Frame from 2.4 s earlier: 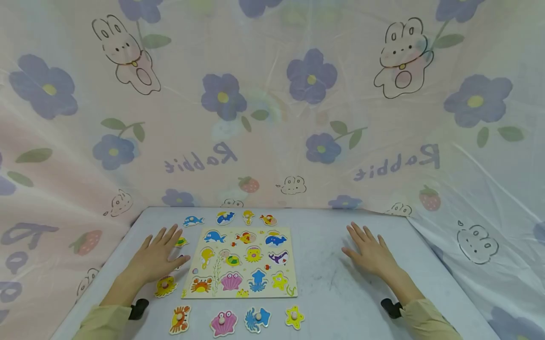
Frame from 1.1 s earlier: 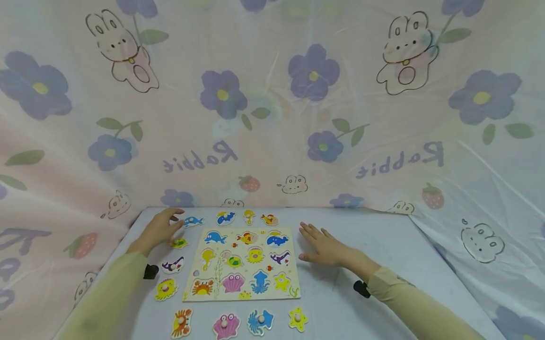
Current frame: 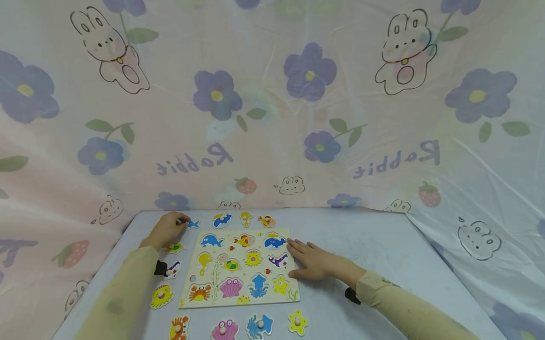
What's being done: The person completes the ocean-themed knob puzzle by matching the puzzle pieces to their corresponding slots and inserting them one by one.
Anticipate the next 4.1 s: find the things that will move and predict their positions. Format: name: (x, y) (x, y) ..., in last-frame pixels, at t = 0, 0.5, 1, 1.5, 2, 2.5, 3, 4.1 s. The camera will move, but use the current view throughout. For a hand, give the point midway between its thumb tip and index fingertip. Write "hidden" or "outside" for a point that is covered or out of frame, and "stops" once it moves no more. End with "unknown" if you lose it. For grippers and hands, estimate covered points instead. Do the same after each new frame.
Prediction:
light blue dolphin puzzle piece: (190, 224) (190, 225) (192, 223) (198, 227) (211, 238) stops
left hand: (189, 225) (189, 226) (190, 223) (199, 228) (209, 238) (213, 240) stops

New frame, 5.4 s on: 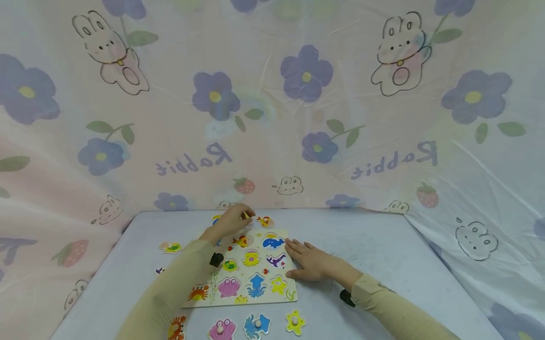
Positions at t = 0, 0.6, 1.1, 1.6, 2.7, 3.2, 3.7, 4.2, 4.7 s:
red and yellow fish puzzle piece: (265, 222) (266, 221) (266, 222) (265, 222) (248, 236) (245, 241) stops
left hand: (254, 220) (268, 221) (270, 223) (269, 222) (251, 237) (247, 241) (246, 242) (246, 242) (236, 225)

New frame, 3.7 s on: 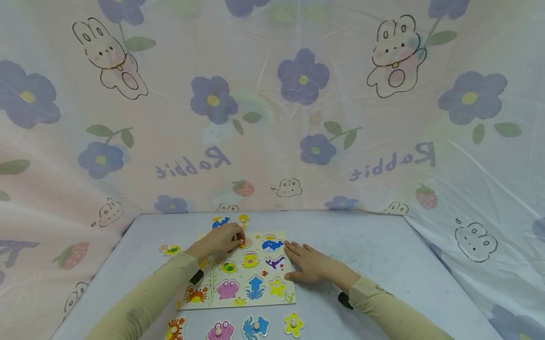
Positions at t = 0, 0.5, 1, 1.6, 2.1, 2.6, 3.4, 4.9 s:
dark blue whale puzzle piece: (221, 223) (221, 223) (221, 222) (222, 222) (222, 222) (223, 223) (250, 230) (274, 244)
left hand: (245, 245) (245, 244) (235, 228) (222, 223) (223, 223) (225, 223) (251, 231) (276, 245)

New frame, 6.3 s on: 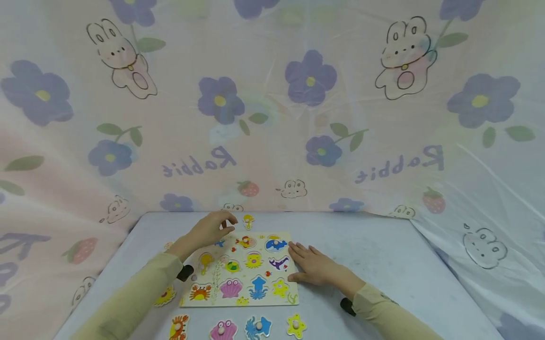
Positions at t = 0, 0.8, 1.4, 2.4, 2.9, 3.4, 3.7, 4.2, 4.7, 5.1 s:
yellow seahorse puzzle piece: (248, 221) (248, 221) (249, 222) (249, 222) (248, 222) (238, 232) (231, 240) (218, 254) (208, 260) (206, 262)
left hand: (237, 229) (238, 222) (249, 221) (251, 222) (250, 223) (239, 235) (232, 243) (218, 257) (208, 262) (206, 264)

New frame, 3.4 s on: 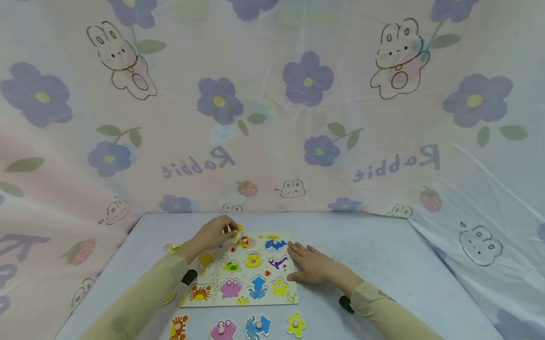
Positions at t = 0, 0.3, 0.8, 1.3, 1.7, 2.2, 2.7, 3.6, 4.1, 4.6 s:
yellow seahorse puzzle piece: (237, 232) (230, 240) (217, 254) (207, 260) stops
left hand: (238, 235) (231, 243) (217, 257) (208, 262) (206, 264) (206, 266) (203, 259) (175, 250) (177, 249) (180, 246)

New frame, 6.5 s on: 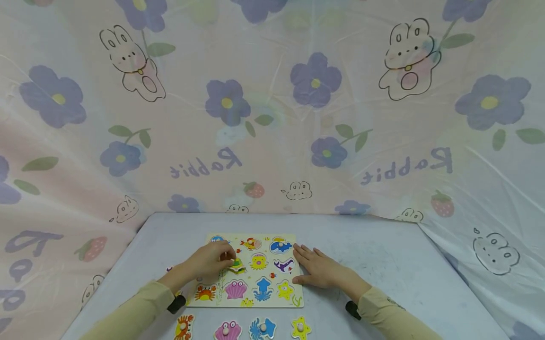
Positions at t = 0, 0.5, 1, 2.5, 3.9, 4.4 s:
yellow pufferfish puzzle piece: (169, 293) (169, 293) (169, 293) (169, 293) (170, 291) (180, 283)
left hand: (236, 264) (237, 268) (239, 267) (178, 276) (172, 293) (184, 284)

